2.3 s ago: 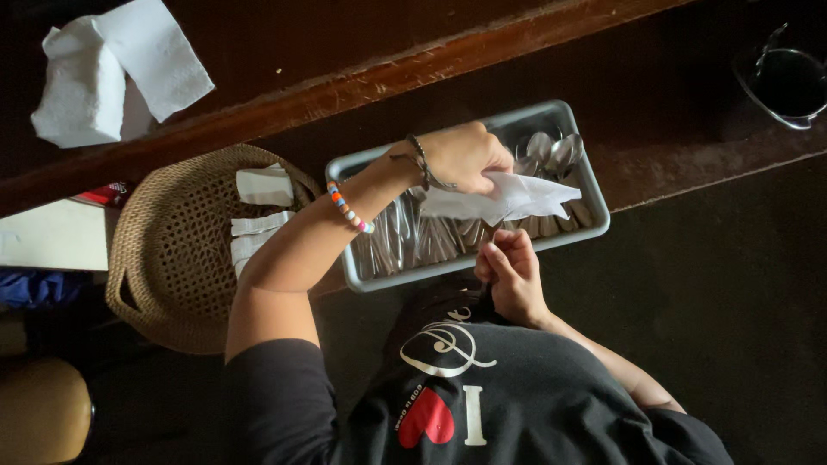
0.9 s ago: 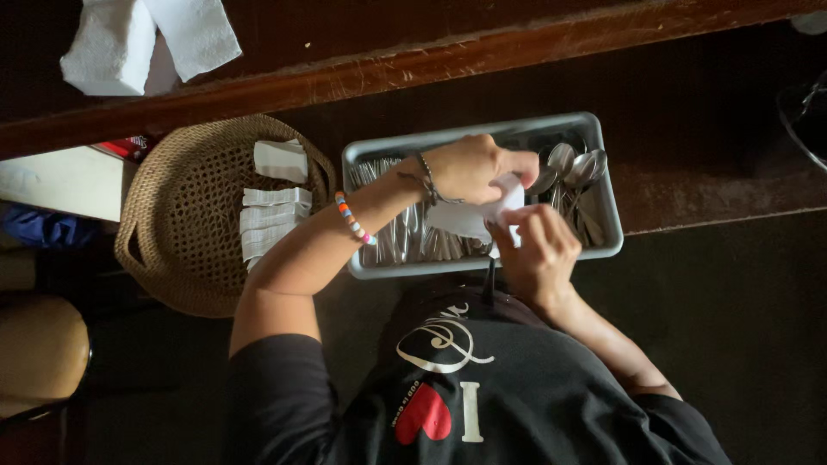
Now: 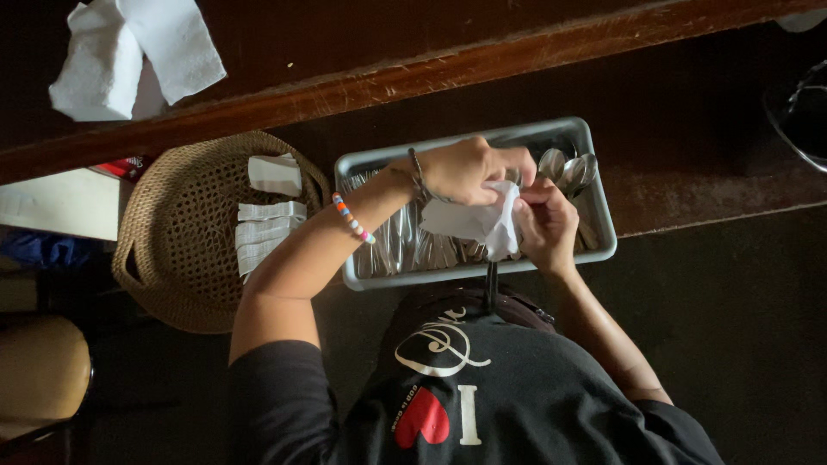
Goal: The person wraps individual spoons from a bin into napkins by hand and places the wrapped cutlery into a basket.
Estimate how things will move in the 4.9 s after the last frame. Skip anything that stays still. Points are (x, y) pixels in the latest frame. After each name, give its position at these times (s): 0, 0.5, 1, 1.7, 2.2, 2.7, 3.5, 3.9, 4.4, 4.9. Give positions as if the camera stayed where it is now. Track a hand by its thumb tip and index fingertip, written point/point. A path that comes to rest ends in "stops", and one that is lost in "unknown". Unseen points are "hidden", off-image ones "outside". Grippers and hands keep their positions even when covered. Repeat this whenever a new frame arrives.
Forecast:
white paper napkin: (483, 217) (483, 218) (490, 219) (499, 226) (500, 230) (513, 215) (503, 228) (496, 224) (487, 228) (487, 241)
left hand: (503, 201)/(525, 178) (513, 213)/(534, 164) (500, 201)/(549, 123) (503, 191)/(487, 181) (488, 212)/(482, 199) (532, 242)/(516, 211) (501, 218)/(496, 203) (500, 215)/(493, 203) (493, 210)/(487, 204) (494, 228)/(485, 224)
right hand: (517, 201)/(519, 201) (512, 208)/(531, 205) (507, 241)/(519, 194) (516, 194)/(509, 176) (503, 200)/(510, 176) (524, 199)/(504, 181) (514, 199)/(507, 179) (510, 215)/(519, 210) (512, 226)/(498, 216) (486, 204)/(491, 194)

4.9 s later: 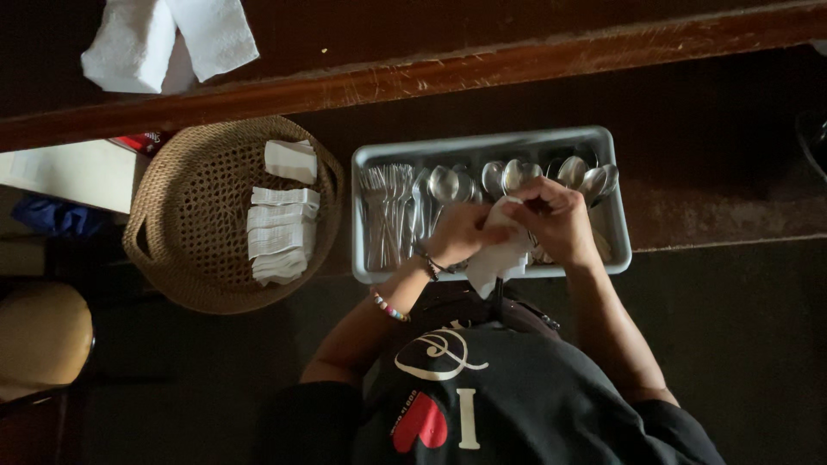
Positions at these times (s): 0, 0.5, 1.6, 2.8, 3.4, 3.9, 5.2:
metal spoon: (500, 274) (509, 215) hidden (463, 207) (470, 199) (468, 196) (445, 200)
white paper napkin: (503, 245) (497, 187) (449, 164) (433, 177) (443, 177) (419, 164) (422, 174)
left hand: (510, 233)/(500, 227) (493, 174)/(492, 163) (461, 163)/(467, 165) (434, 161)/(434, 153) (436, 160)/(432, 156) (430, 166)/(435, 162) (434, 172)/(438, 172)
right hand: (506, 209)/(511, 198) (523, 186)/(517, 176) (476, 210)/(468, 176) (489, 224)/(476, 225) (465, 238)/(477, 187) (445, 180)/(443, 174) (471, 225)/(467, 216)

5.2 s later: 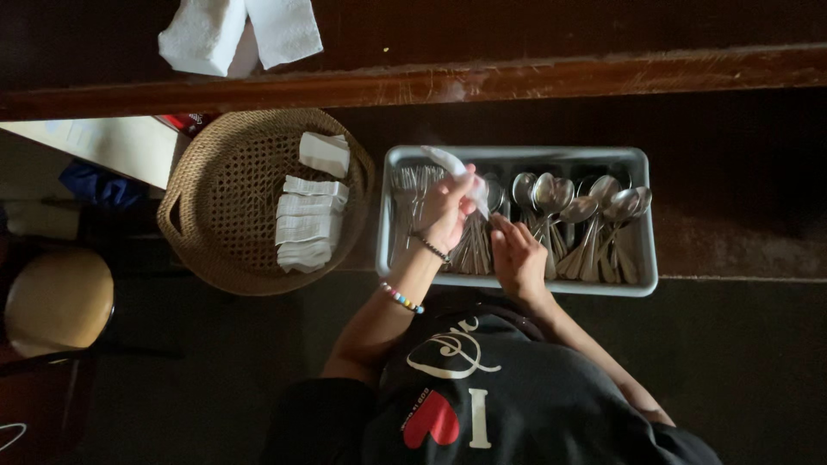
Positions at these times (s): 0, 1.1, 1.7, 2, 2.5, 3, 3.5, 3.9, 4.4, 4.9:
metal spoon: (478, 203) (481, 202) (480, 209) (478, 206) (478, 209) (483, 215) (479, 212) (471, 211) (465, 214) (463, 207)
white paper napkin: (459, 174) (462, 160) (456, 168) (454, 167) (453, 175) (458, 182) (454, 174) (447, 174) (440, 181) (435, 169)
left hand: (471, 174)/(475, 174) (474, 183)/(479, 179) (475, 190)/(477, 189) (475, 190)/(477, 187) (476, 194)/(479, 193) (479, 204)/(485, 202) (478, 200)/(481, 195) (471, 198)/(474, 199) (461, 197)/(464, 192) (462, 196)/(468, 195)
right hand: (501, 230)/(498, 221) (496, 238)/(490, 244) (500, 239)/(489, 249) (495, 241)/(492, 252) (499, 236)/(500, 244) (516, 242)/(513, 261) (498, 243)/(488, 246) (487, 245)/(488, 243) (494, 238)/(488, 249) (492, 240)/(481, 247)

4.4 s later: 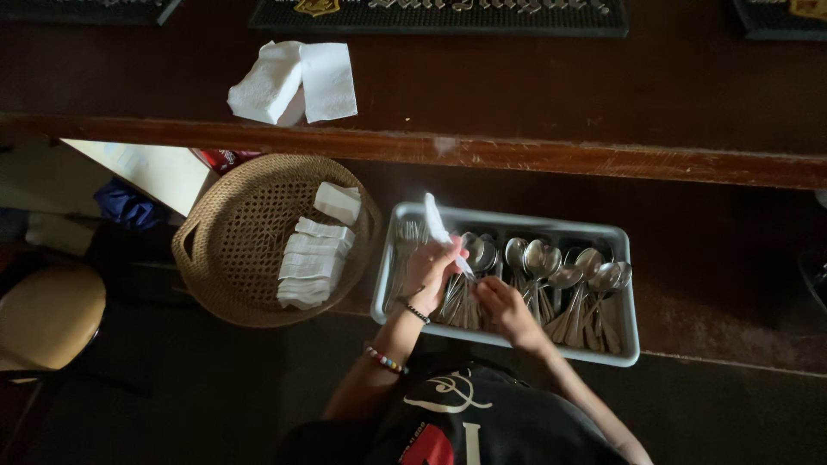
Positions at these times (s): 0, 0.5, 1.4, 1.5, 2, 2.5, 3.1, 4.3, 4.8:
metal spoon: (459, 260) (457, 253) (454, 254) (451, 255) (450, 250) (456, 238) (442, 225) outside outside
white paper napkin: (439, 227) (436, 217) (430, 218) (424, 223) (422, 212) (433, 200) (428, 185) outside outside
left hand: (456, 244)/(460, 241) (457, 242)/(463, 244) (452, 240)/(459, 243) (451, 240)/(457, 243) (441, 237)/(452, 234) (461, 240)/(461, 233) (448, 227)/(457, 221) (315, 224)/(321, 218) (327, 257)/(332, 253)
right hand: (482, 284)/(475, 294) (480, 286)/(470, 292) (474, 285)/(475, 285) (474, 283)/(477, 279) (485, 281)/(468, 290) (478, 283)/(486, 257) (462, 271)/(467, 266) outside (386, 30)/(383, 12)

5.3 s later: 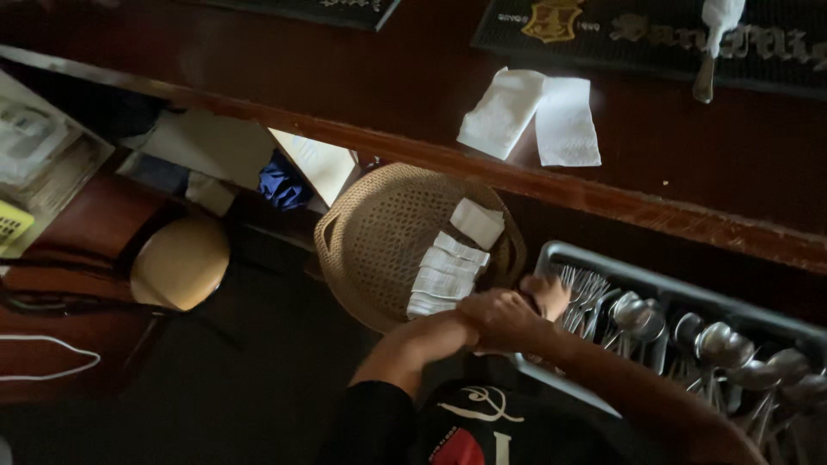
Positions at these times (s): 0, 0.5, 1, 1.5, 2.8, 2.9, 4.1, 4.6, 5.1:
left hand: (563, 314)/(557, 289) (524, 296)/(518, 258) (606, 342)/(603, 317) (561, 374)/(574, 354) (533, 301)/(531, 285) (539, 306)/(537, 291) (469, 362)/(461, 359) (488, 361)/(477, 354) (465, 331)/(478, 289)
right hand: (414, 354)/(395, 333) (602, 304)/(608, 258) (573, 341)/(591, 321) (579, 378)/(579, 371) (558, 296)/(550, 285) (568, 301)/(564, 282) (473, 385)/(480, 384) (477, 389)/(485, 385) (565, 241)/(569, 212)

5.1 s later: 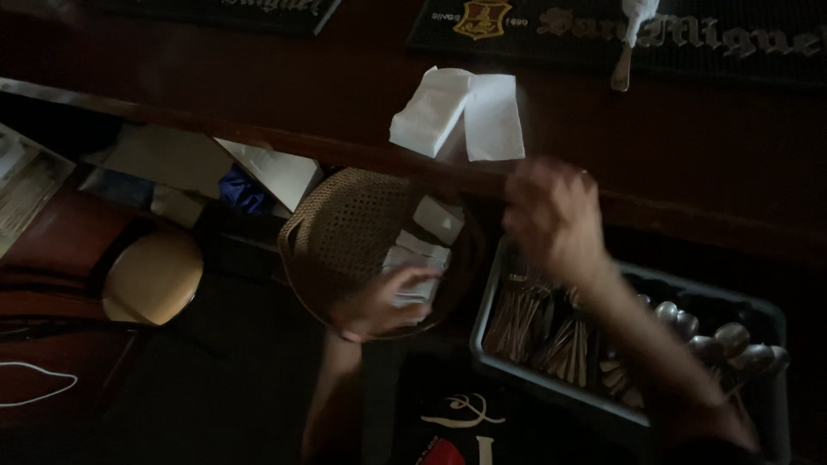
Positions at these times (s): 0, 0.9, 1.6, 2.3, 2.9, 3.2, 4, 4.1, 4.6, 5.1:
white paper napkin: (494, 118) (630, 144) (725, 146) (687, 136) (671, 144) (657, 153) (663, 148) (668, 148) (824, 125) (824, 125)
white paper napkin: (430, 110) (430, 110) (430, 110) (430, 110) (430, 110) (430, 110) (438, 108) (441, 107) (666, 132) (733, 183)
left hand: (418, 314)/(431, 272) (620, 135)/(619, 142) (696, 134)/(702, 123) (668, 117)/(669, 130) (614, 121)/(599, 126) (585, 111)/(564, 102) (462, 100)/(448, 96) (458, 95)/(449, 94) (628, 118)/(627, 117) (705, 174)/(704, 156)
right hand: (508, 220)/(508, 191) (667, 112)/(682, 96) (759, 134)/(798, 119) (698, 132)/(688, 135) (710, 157)/(720, 155) (679, 180)/(695, 156) (680, 183)/(705, 153) (687, 182)/(710, 150) (723, 173)/(684, 164) (742, 191)/(745, 197)

